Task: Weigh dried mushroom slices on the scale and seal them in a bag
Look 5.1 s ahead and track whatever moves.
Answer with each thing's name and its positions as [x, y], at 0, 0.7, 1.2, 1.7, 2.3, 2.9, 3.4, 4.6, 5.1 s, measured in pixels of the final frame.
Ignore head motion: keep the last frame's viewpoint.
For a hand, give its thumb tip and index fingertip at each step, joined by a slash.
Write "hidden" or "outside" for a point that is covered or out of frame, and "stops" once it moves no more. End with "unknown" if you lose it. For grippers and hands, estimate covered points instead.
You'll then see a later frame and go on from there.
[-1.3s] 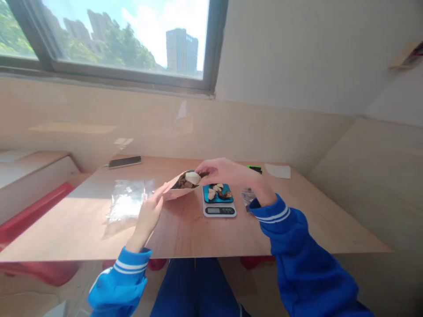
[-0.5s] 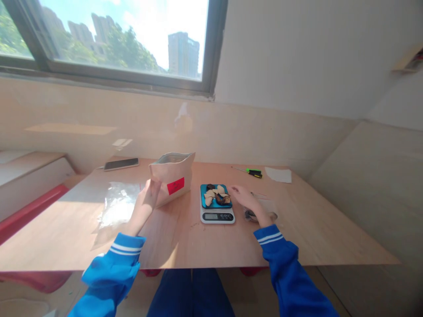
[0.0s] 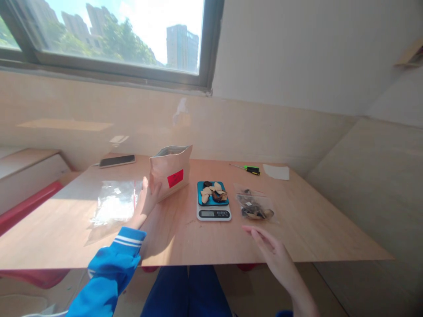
brown paper pouch with red label: [171, 174] [171, 174] [171, 174] [171, 174] [171, 175] [172, 176] [172, 177] [175, 194] [176, 195]
pair of pale dried mushroom slices: [215, 188] [215, 188] hidden hidden [214, 189] [225, 213] [236, 235] hidden hidden
right hand: [251, 231]/[243, 229] [241, 237]/[232, 236] [211, 187]/[213, 185] [212, 185]/[212, 183] [212, 188]/[214, 187] [231, 210]/[230, 207] [239, 227]/[237, 223] unknown

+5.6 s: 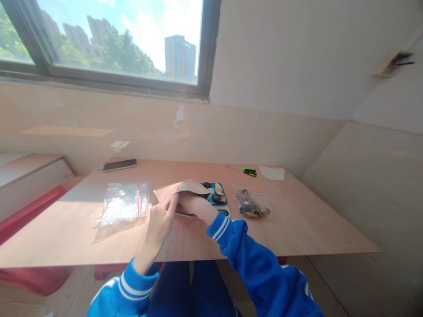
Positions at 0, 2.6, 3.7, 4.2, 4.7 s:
brown paper pouch with red label: [177, 194] [176, 193] [173, 173] [169, 170] [169, 170]
left hand: [177, 196]/[180, 187] [173, 196]/[177, 190] [161, 154]/[163, 156] [156, 150]/[158, 146] [150, 209]/[149, 207]
right hand: [161, 201]/[165, 203] [180, 204]/[173, 209] [241, 207]/[235, 207] [272, 255]/[268, 254] [269, 255]/[263, 252]

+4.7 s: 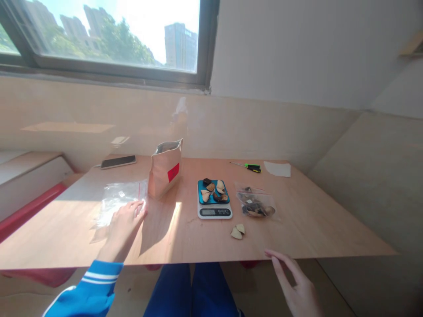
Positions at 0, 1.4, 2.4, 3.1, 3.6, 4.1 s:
clear zip bag with red seal: [122, 201] [171, 211] [173, 208] [182, 209] [190, 211] hidden
handful of dried mushroom slices: [217, 192] [217, 192] [217, 192] [220, 191] [214, 180] [187, 194]
left hand: [147, 209]/[146, 207] [178, 233]/[179, 225] [154, 210]/[156, 200] [166, 203]/[169, 201] [175, 200]/[176, 194] unknown
right hand: [274, 260]/[267, 256] [184, 223]/[179, 219] [206, 206]/[204, 194] [220, 197]/[215, 188] [218, 182]/[211, 173] [191, 186]/[183, 181]

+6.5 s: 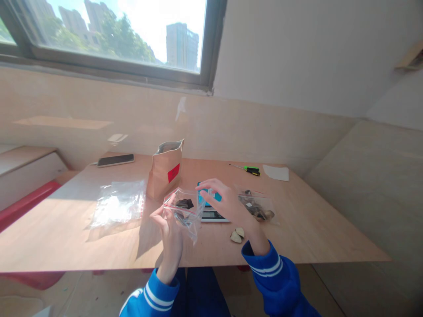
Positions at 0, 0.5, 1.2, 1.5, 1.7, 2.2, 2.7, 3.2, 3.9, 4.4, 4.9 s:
clear zip bag with red seal: [183, 212] [192, 213] [198, 219] [196, 220] [195, 221] [193, 221] [197, 222] [199, 219] [196, 213] [193, 221] [193, 223]
handful of dried mushroom slices: [184, 208] [185, 214] [188, 222] [184, 221] [183, 222] [181, 224] [187, 224] [190, 221] [190, 212] [191, 224] [193, 227]
left hand: [167, 206]/[166, 204] [178, 214]/[172, 206] [175, 208]/[175, 204] [174, 206]/[171, 204] [173, 204]/[171, 205] [166, 204]/[164, 203] [169, 205]/[170, 205] [169, 204]/[168, 204] [172, 204]/[173, 202] [182, 208]/[182, 208] [188, 211]/[186, 209]
right hand: [201, 194]/[195, 192] [207, 200]/[202, 202] [228, 202]/[225, 198] [224, 206]/[219, 211] [224, 206]/[219, 212] [221, 211]/[217, 213] [227, 208]/[223, 208] [230, 207]/[226, 209] [221, 207]/[225, 190] [197, 211]/[196, 213] [194, 210]/[194, 211]

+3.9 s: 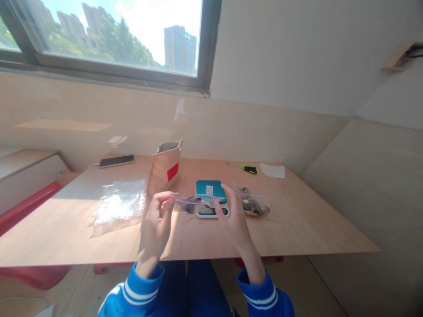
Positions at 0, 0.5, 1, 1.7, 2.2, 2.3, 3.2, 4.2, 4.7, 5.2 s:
clear zip bag with red seal: [195, 207] [192, 215] [192, 216] [192, 215] [189, 216] [193, 217] [189, 218] [189, 216] [186, 217] [188, 221]
handful of dried mushroom slices: [189, 206] [190, 217] [192, 220] [193, 216] [188, 218] [193, 219] [186, 219] [183, 218] [184, 219] [187, 225]
left hand: [172, 199]/[173, 197] [182, 202]/[181, 202] [187, 205]/[185, 204] [190, 207]/[189, 205] [181, 206]/[182, 206] [184, 207]/[185, 207] [181, 206]/[179, 206] [177, 206]/[175, 205] [179, 208]/[177, 206] [188, 211]/[186, 210]
right hand: [218, 201]/[222, 186] [195, 204]/[194, 207] [193, 204]/[192, 205] [198, 201]/[193, 206] [194, 206]/[194, 209] [197, 204]/[196, 210] [202, 203]/[200, 211] [206, 202]/[203, 208] [196, 207]/[194, 206] [198, 205]/[195, 210]

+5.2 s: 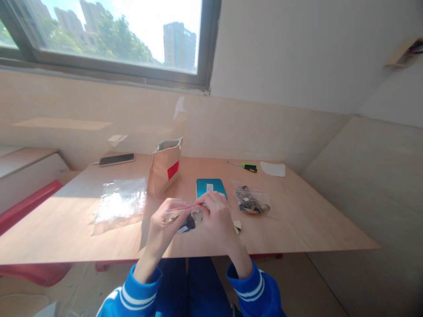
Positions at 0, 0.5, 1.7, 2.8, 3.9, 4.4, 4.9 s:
clear zip bag with red seal: [188, 219] [187, 218] [186, 218] [189, 220] [242, 194] [258, 209] [267, 216]
handful of dried mushroom slices: [188, 223] [184, 222] [175, 220] [180, 224] [240, 200] [253, 212] [260, 218]
left hand: [188, 209]/[187, 208] [183, 209]/[185, 209] [178, 207]/[178, 207] [172, 208]/[178, 212] [177, 203]/[180, 194] [174, 203]/[169, 195] [157, 177]/[147, 167]
right hand: [199, 203]/[195, 208] [195, 206]/[193, 205] [202, 207]/[200, 210] [217, 203]/[215, 210] [255, 189]/[256, 188] [266, 204]/[273, 199] [251, 217]/[246, 214]

